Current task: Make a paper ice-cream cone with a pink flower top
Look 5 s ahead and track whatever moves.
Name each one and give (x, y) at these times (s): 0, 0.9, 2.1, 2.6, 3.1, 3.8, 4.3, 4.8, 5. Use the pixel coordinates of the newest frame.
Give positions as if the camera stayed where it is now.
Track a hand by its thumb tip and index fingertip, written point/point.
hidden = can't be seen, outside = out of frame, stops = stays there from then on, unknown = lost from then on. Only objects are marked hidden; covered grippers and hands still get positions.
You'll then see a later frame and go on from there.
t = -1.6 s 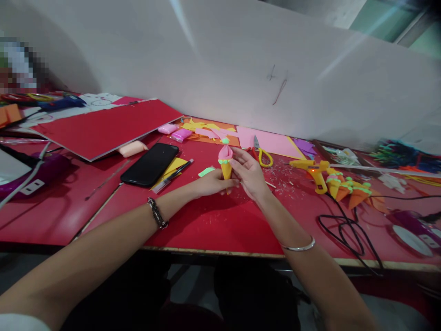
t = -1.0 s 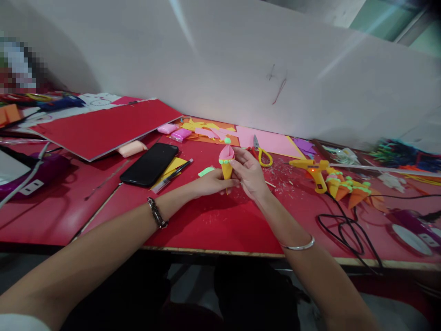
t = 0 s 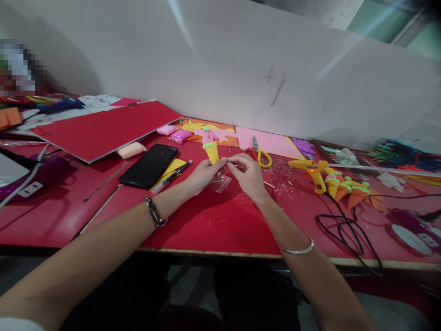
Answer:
yellow paper ice-cream cone with pink top: (210, 147) (207, 146) (213, 150) (214, 151) (221, 157) (225, 161) stops
left hand: (226, 160)/(220, 173) (226, 159)/(225, 168) (232, 166)/(229, 172) (232, 167)/(229, 174) (237, 176)/(232, 184) (240, 181)/(238, 189) (241, 184)/(236, 190) stops
right hand: (230, 163)/(226, 162) (242, 154)/(242, 153) (247, 150)/(239, 158) (240, 155)/(238, 154) (241, 154)/(237, 153) (234, 159)/(229, 156) (235, 157)/(234, 155) (232, 158)/(230, 150) (232, 158)/(229, 150)

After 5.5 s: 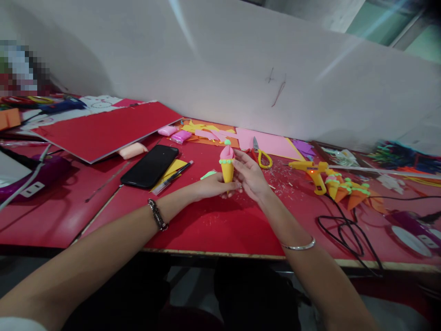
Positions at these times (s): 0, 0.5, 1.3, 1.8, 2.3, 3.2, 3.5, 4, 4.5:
yellow paper ice-cream cone with pink top: (227, 163) (229, 162) (213, 147) (211, 146) (208, 146) (210, 148) (211, 148) (217, 149) (222, 153)
left hand: (243, 186)/(236, 192) (243, 181)/(236, 190) (229, 159)/(221, 177) (229, 161)/(223, 173) (230, 160)/(225, 169) (233, 164)/(228, 168) (232, 163)/(226, 171) (233, 162)/(226, 179) (235, 167)/(231, 181)
right hand: (233, 160)/(231, 151) (234, 159)/(233, 150) (229, 167)/(228, 165) (233, 162)/(225, 159) (231, 166)/(227, 165) (236, 159)/(238, 158) (243, 154)/(235, 156) stops

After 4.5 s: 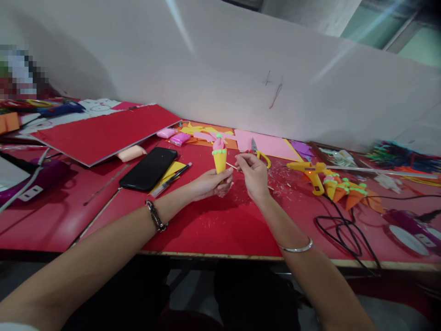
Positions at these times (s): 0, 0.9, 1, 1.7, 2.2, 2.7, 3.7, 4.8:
yellow paper ice-cream cone with pink top: (220, 155) (230, 163) (230, 165) (227, 170) (225, 166) (224, 164) (225, 170) (220, 168)
left hand: (233, 169)/(229, 183) (239, 181)/(227, 192) (240, 185)/(228, 195) (239, 184)/(229, 193) (236, 174)/(226, 183) (234, 174)/(228, 179) (237, 179)/(230, 182) (235, 176)/(229, 177)
right hand: (239, 157)/(236, 157) (236, 160)/(234, 153) (237, 160)/(236, 152) (234, 163)/(231, 159) (233, 164)/(232, 161) (230, 166)/(225, 163) (234, 164)/(229, 160) (230, 164)/(224, 160)

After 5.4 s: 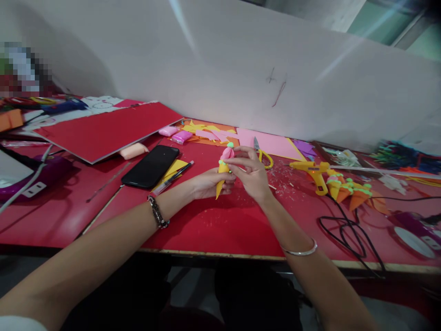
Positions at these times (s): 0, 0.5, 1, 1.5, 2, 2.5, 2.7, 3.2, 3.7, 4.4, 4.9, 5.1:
yellow paper ice-cream cone with pink top: (224, 166) (226, 168) (226, 167) (229, 165) (224, 154) (224, 154) (222, 153) (223, 153) (225, 155) (230, 160) stops
left hand: (237, 179)/(232, 178) (239, 183)/(234, 180) (239, 182)/(235, 179) (241, 184)/(237, 182) (235, 170)/(229, 172) (237, 171)/(231, 171) (235, 170)/(231, 170) (234, 170)/(230, 171) (235, 172)/(230, 173) (240, 179)/(233, 182) stops
right hand: (231, 165)/(226, 160) (231, 165)/(235, 155) (234, 166)/(235, 152) (235, 164)/(238, 151) (231, 163)/(236, 161) (232, 163)/(232, 162) (236, 160)/(238, 159) (238, 159)/(238, 159) (244, 154)/(240, 151) (236, 159)/(230, 155) (236, 158)/(237, 144) (235, 159)/(235, 147)

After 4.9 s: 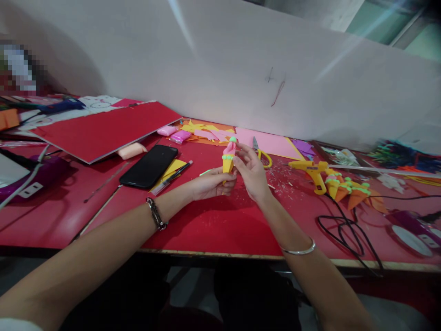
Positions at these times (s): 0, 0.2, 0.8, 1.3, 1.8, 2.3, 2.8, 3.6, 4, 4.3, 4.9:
yellow paper ice-cream cone with pink top: (229, 158) (229, 158) (229, 159) (229, 159) (214, 146) (210, 147) (208, 148) (197, 136) (202, 143) (208, 146) (220, 153)
clear packet of green clay: (206, 173) (206, 173) (206, 173) (206, 173) (206, 173) (215, 183) (216, 183) (208, 174) (210, 175) (213, 177) (219, 180)
left hand: (238, 178)/(232, 179) (238, 180)/(233, 180) (236, 183)/(233, 181) (234, 187)/(232, 182) (219, 171)/(218, 166) (216, 165)/(212, 164) (215, 164)/(212, 164) (205, 155)/(205, 154) (209, 160)/(209, 162) (212, 163)/(211, 166) (218, 170)/(216, 173)
right hand: (234, 158)/(236, 144) (233, 158)/(233, 146) (232, 160)/(233, 146) (231, 162)/(231, 147) (235, 169)/(232, 170) (226, 185)/(226, 180) (226, 180)/(226, 178) (223, 174)/(218, 175) (222, 177)/(216, 172) (225, 178)/(218, 175) (225, 180)/(222, 181)

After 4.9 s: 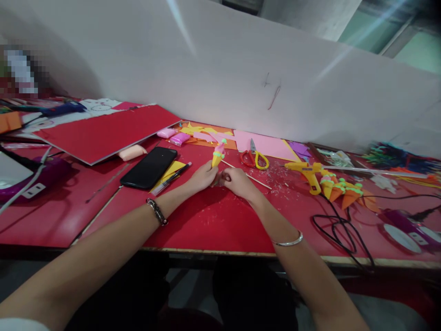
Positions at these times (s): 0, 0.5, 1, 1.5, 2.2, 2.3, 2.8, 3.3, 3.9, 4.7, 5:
yellow paper ice-cream cone with pink top: (218, 154) (218, 155) (218, 155) (218, 155) (219, 154) (219, 154) (219, 154) (219, 153) (228, 153) stops
clear packet of green clay: (218, 181) (220, 180) (219, 180) (219, 180) (220, 180) (221, 180) (220, 181) (220, 181) (206, 175) stops
left hand: (217, 171)/(215, 174) (217, 170)/(216, 177) (216, 171)/(215, 177) (216, 171)/(216, 176) (216, 171)/(215, 174) (216, 170)/(215, 174) (216, 169)/(215, 172) (216, 168)/(216, 173) (229, 164)/(225, 179) (234, 168)/(229, 183) (234, 168)/(229, 184)
right hand: (223, 181)/(221, 182) (233, 164)/(233, 165) (233, 170)/(230, 170) (243, 157)/(243, 156) (238, 160)/(235, 160) (237, 161)/(235, 157) (237, 161)/(237, 159) (240, 157)/(235, 159) (244, 154)/(240, 152) (236, 158)/(235, 153) (234, 158)/(236, 145)

